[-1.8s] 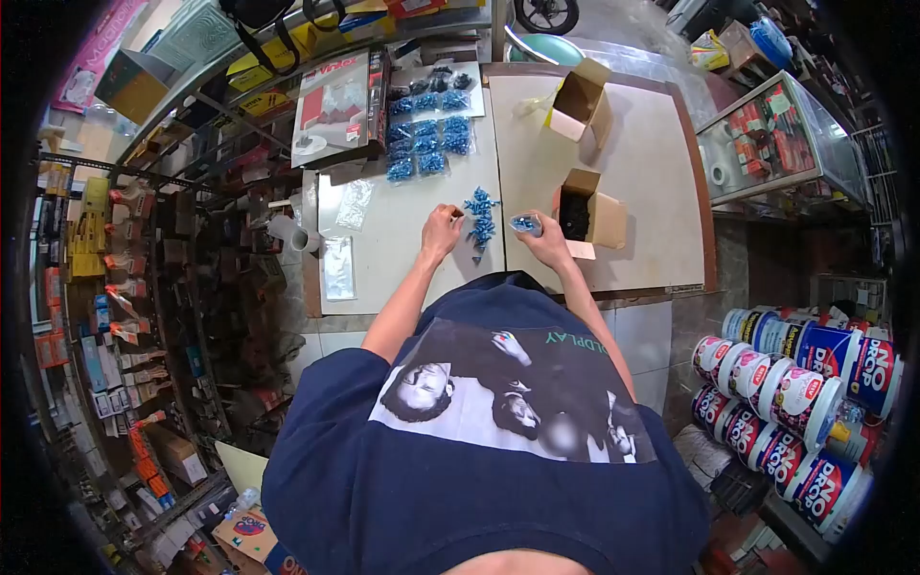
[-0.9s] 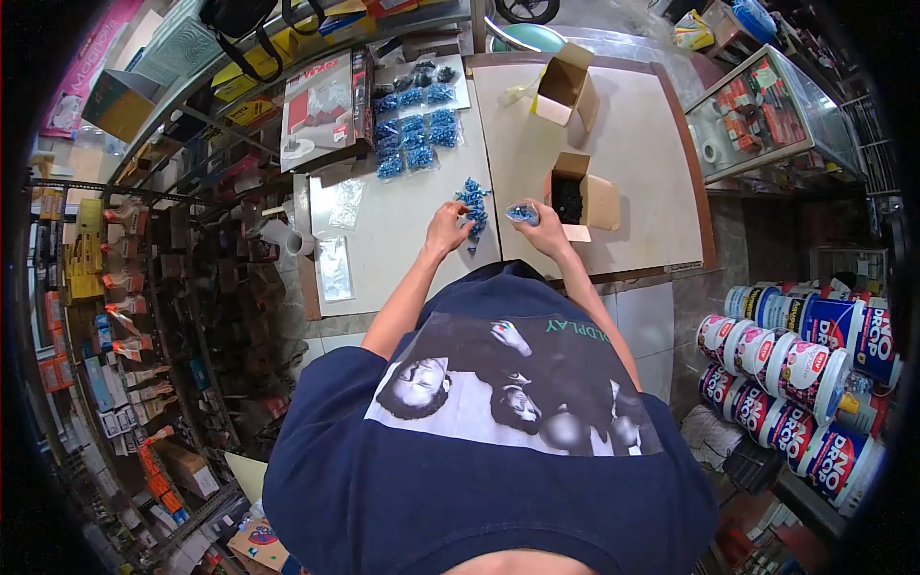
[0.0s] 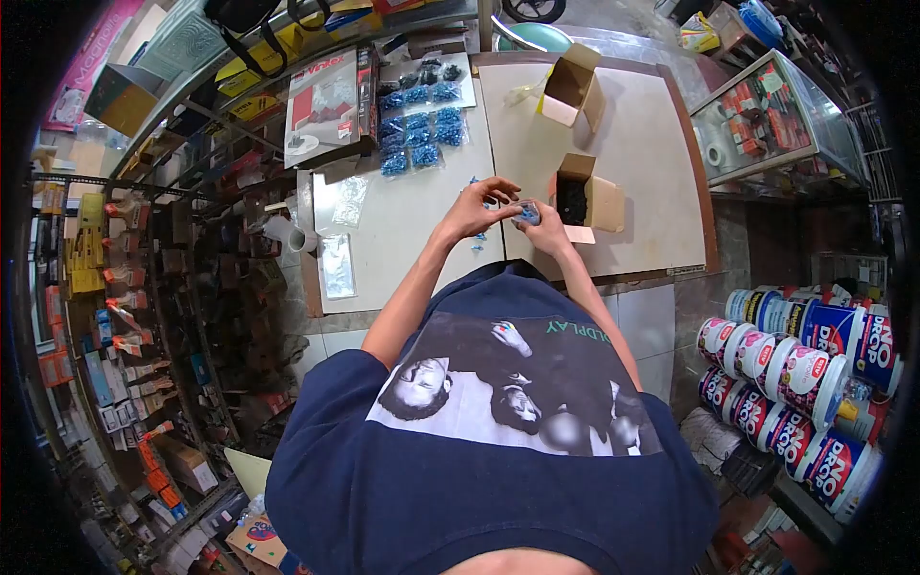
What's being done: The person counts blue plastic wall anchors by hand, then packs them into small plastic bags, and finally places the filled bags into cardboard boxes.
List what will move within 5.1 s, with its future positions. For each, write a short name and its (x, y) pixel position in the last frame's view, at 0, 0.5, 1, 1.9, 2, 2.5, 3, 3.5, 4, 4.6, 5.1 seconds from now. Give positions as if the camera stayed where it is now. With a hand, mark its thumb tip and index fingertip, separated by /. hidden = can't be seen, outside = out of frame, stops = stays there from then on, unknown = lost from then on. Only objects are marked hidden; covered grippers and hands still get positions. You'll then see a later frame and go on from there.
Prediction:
small clear plastic bag of blue wall anchors: (528, 216) (537, 222) (531, 224) (526, 222) (528, 221) (528, 222) (529, 221) (530, 222) (527, 224) (530, 221) (549, 218)
left hand: (518, 209)/(517, 194) (471, 203)/(473, 184) (466, 207)/(460, 191) (468, 212)/(462, 195) (465, 216)/(459, 201) (459, 196)/(452, 183) (516, 210)/(512, 190) (464, 214)/(462, 202) (469, 195)/(468, 189) (503, 203)/(501, 189) (471, 215)/(469, 207)

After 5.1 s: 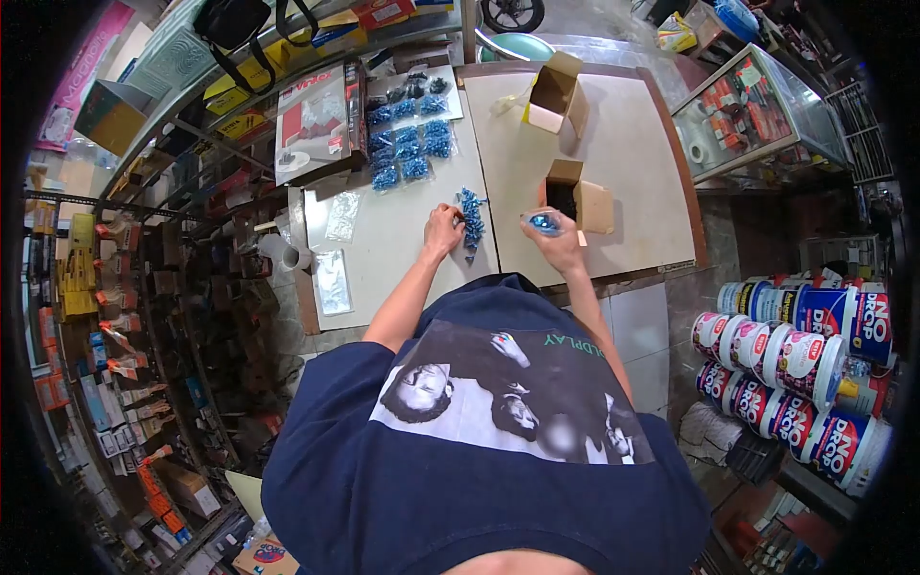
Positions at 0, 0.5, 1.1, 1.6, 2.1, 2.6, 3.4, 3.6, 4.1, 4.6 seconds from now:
small clear plastic bag of blue wall anchors: (542, 223) (533, 228) (536, 231) (544, 236) (530, 233) stops
left hand: (463, 225)/(461, 217) (497, 202)/(489, 182) (480, 197)/(475, 182) (450, 214)/(451, 208) (456, 238)/(453, 230) (512, 207)/(509, 192) (457, 222)/(452, 214) (441, 215)/(441, 210) (519, 228)/(524, 214) (470, 222)/(466, 208)
right hand: (524, 224)/(529, 217) (516, 234)/(521, 226) (521, 236)/(522, 227) (528, 241)/(532, 232) (515, 239)/(518, 230) stops

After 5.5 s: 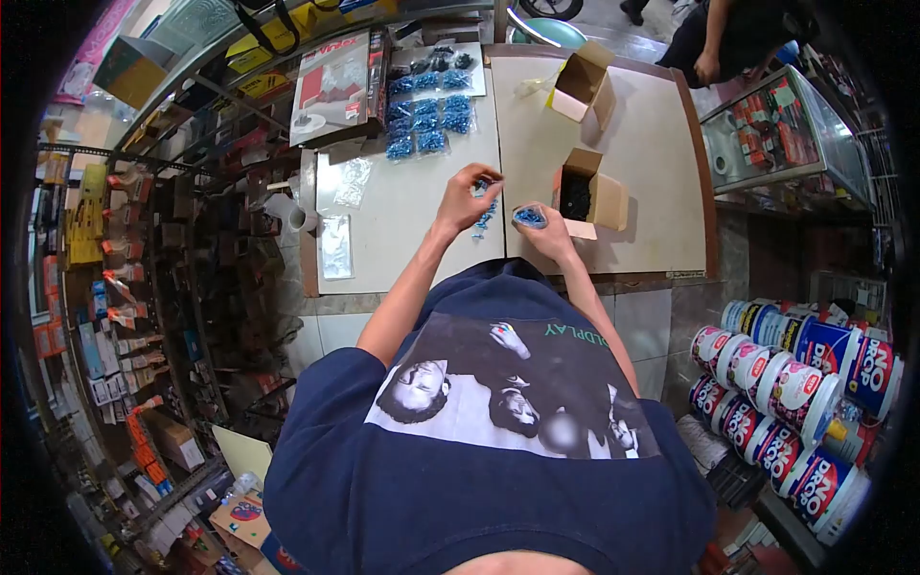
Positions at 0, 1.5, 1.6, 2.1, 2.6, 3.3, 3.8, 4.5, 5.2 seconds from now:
small clear plastic bag of blue wall anchors: (529, 217) (525, 223) (517, 223) (497, 219) (524, 216) (544, 211) (576, 219) (569, 218) (545, 213)
left hand: (502, 186)/(499, 178) (460, 200)/(458, 190) (469, 191)/(465, 179) (475, 204)/(473, 181) (451, 216)/(453, 204) (535, 203)/(535, 190) (473, 209)/(469, 197) (472, 199)/(466, 195) (490, 203)/(486, 190)
right hand: (516, 224)/(519, 213) (510, 229)/(514, 218) (502, 229)/(507, 218) (480, 225)/(487, 214) (498, 214)/(504, 203) (527, 219)/(529, 207) (560, 223)/(561, 213) (554, 222)/(556, 214) (529, 217)/(531, 209)

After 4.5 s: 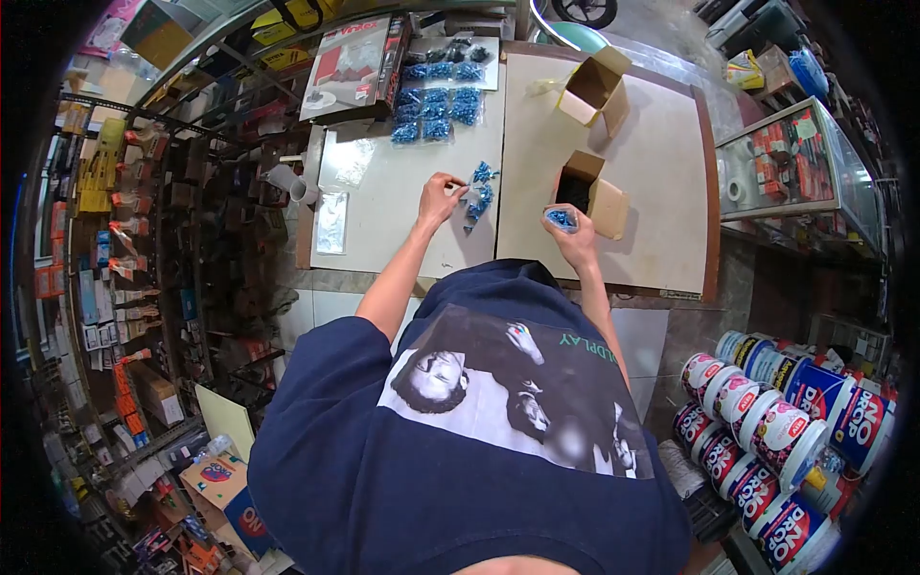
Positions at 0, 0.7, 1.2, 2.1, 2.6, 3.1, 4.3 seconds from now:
small clear plastic bag of blue wall anchors: (561, 218) (536, 211) (536, 225) (535, 218) (547, 215) (539, 215) (541, 224)
left hand: (467, 190)/(462, 185) (484, 195)/(482, 182) (460, 205)/(461, 198) (503, 196)/(499, 183) (474, 212)/(471, 201) (480, 185)/(474, 178) (468, 204)/(469, 195)
right hand: (544, 221)/(548, 213) (519, 213)/(523, 205) (518, 225)/(526, 219) (519, 219)/(526, 213) (534, 212)/(540, 203) (523, 219)/(526, 210) (525, 226)/(529, 217)

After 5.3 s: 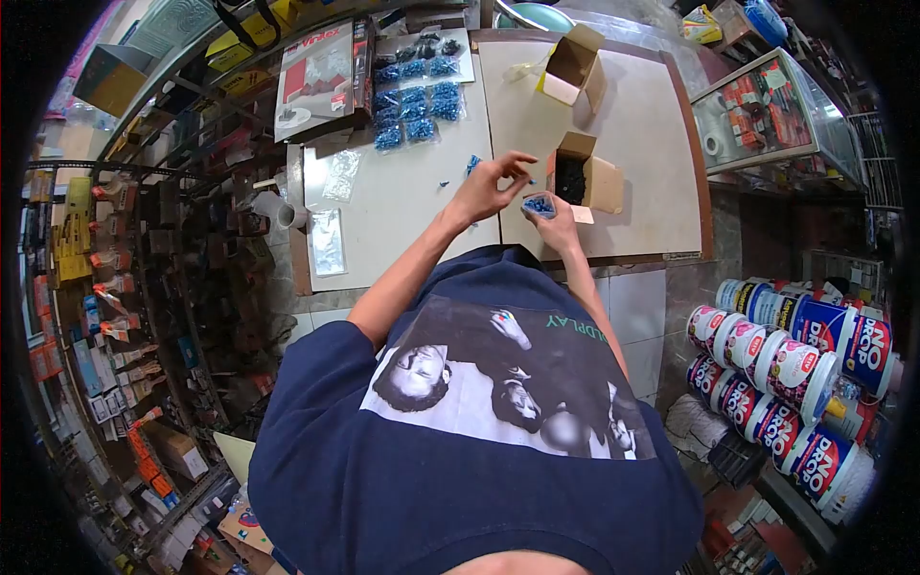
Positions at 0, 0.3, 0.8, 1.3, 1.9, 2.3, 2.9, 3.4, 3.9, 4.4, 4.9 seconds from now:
small clear plastic bag of blue wall anchors: (539, 206) (545, 208) (582, 188) (547, 204) (542, 204) (545, 209) (542, 204) (541, 208) (539, 207) stops
left hand: (526, 180)/(531, 159) (494, 178)/(492, 160) (450, 190)/(445, 168) (463, 180)/(458, 174) (511, 192)/(506, 171) (473, 231)/(469, 220) (519, 185)/(519, 175) (498, 201)/(495, 192) (474, 213)/(480, 206) (484, 195)/(485, 188) (524, 202)/(532, 186)
right hand: (525, 211)/(527, 202) (529, 213)/(532, 204) (557, 182)/(562, 168) (530, 206)/(534, 197) (526, 208)/(528, 197) (529, 213)/(532, 204) (526, 208)/(530, 201) (525, 211)/(531, 204) (522, 211)/(530, 207) (528, 201)/(532, 191) (525, 199)/(527, 190)

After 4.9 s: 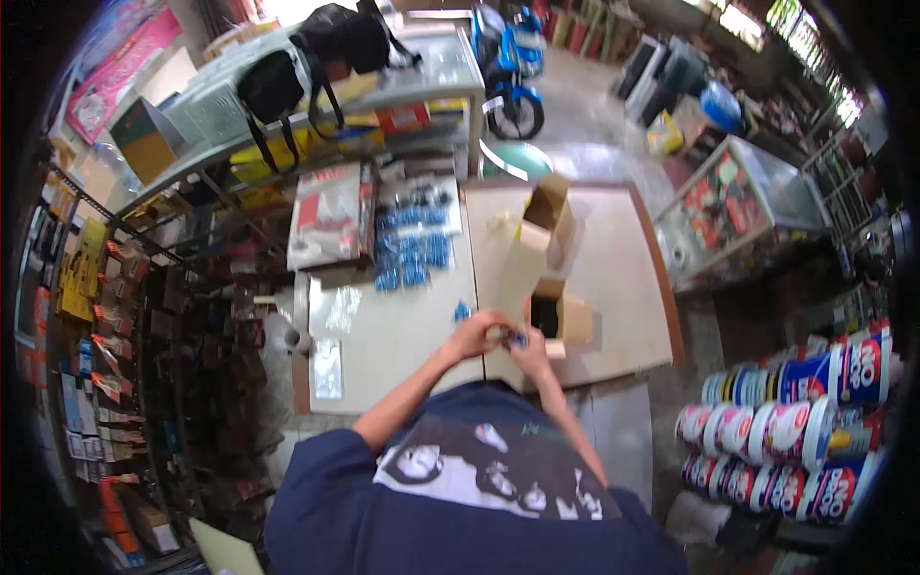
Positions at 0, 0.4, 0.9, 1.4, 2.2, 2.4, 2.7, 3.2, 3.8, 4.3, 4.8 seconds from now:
small clear plastic bag of blue wall anchors: (517, 339) (518, 341) (521, 345) (518, 345) (533, 330) (535, 327) (549, 312) (546, 309) (528, 315) (506, 314) (470, 326)
left hand: (503, 342)/(510, 328) (481, 341)/(478, 327) (445, 355)/(446, 349) (517, 339)/(515, 325) (464, 362)/(466, 356) (462, 359)/(465, 354) (462, 359)/(464, 355) (462, 360)/(462, 354) (500, 327)/(507, 319) (491, 317)/(489, 309) (457, 330)/(460, 318)
right hand: (505, 339)/(507, 331) (505, 346)/(510, 336) (507, 350)/(512, 341) (505, 350)/(510, 339) (519, 329)/(520, 324) (534, 316)/(527, 316) (565, 293)/(540, 296) (570, 289)/(535, 287) (514, 318)/(517, 299) (500, 323)/(516, 294) (458, 345)/(461, 312)

